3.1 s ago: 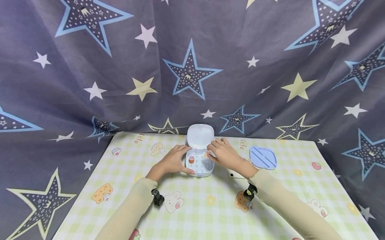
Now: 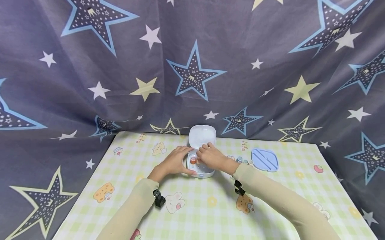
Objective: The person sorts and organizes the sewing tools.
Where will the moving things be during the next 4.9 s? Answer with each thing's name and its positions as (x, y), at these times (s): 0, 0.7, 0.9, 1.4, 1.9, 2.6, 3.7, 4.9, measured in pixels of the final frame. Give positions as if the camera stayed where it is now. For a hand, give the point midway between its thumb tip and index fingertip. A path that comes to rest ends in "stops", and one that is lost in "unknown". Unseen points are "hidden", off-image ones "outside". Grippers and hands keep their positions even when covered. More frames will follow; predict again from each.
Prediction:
right hand: (194, 158) (194, 158) (194, 157) (214, 149) (230, 158) (234, 163) (233, 165) (230, 164)

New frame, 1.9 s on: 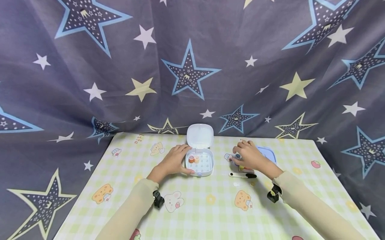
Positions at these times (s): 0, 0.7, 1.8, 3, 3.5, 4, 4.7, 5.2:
purple thread spool: (236, 165) (236, 164) (236, 165) (232, 163) (218, 158) (209, 157) (204, 157) (203, 159)
right hand: (228, 156) (232, 161) (231, 163) (228, 162) (215, 155) (205, 154) (200, 154) (198, 157)

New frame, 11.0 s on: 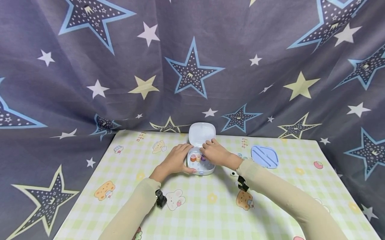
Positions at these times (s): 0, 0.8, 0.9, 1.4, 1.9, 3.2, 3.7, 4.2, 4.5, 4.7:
right hand: (198, 154) (198, 155) (198, 155) (198, 156) (199, 156) (204, 147) (214, 148) (226, 149) (234, 152) (237, 157)

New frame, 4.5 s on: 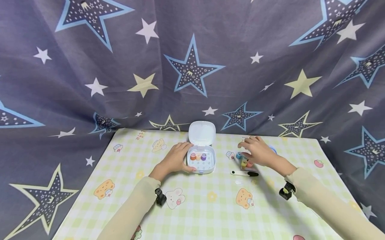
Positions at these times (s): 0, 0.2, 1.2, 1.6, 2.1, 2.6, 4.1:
yellow thread spool: (244, 164) (244, 164) (243, 164) (243, 164) (242, 162) (233, 156) (209, 157)
right hand: (234, 151) (237, 156) (240, 162) (241, 163) (240, 161) (230, 154) (205, 154)

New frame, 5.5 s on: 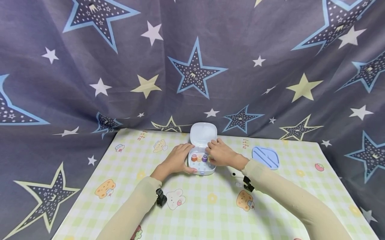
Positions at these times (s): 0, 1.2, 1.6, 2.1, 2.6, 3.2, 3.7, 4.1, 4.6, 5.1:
right hand: (205, 156) (206, 155) (219, 148) (232, 152) (234, 155) stops

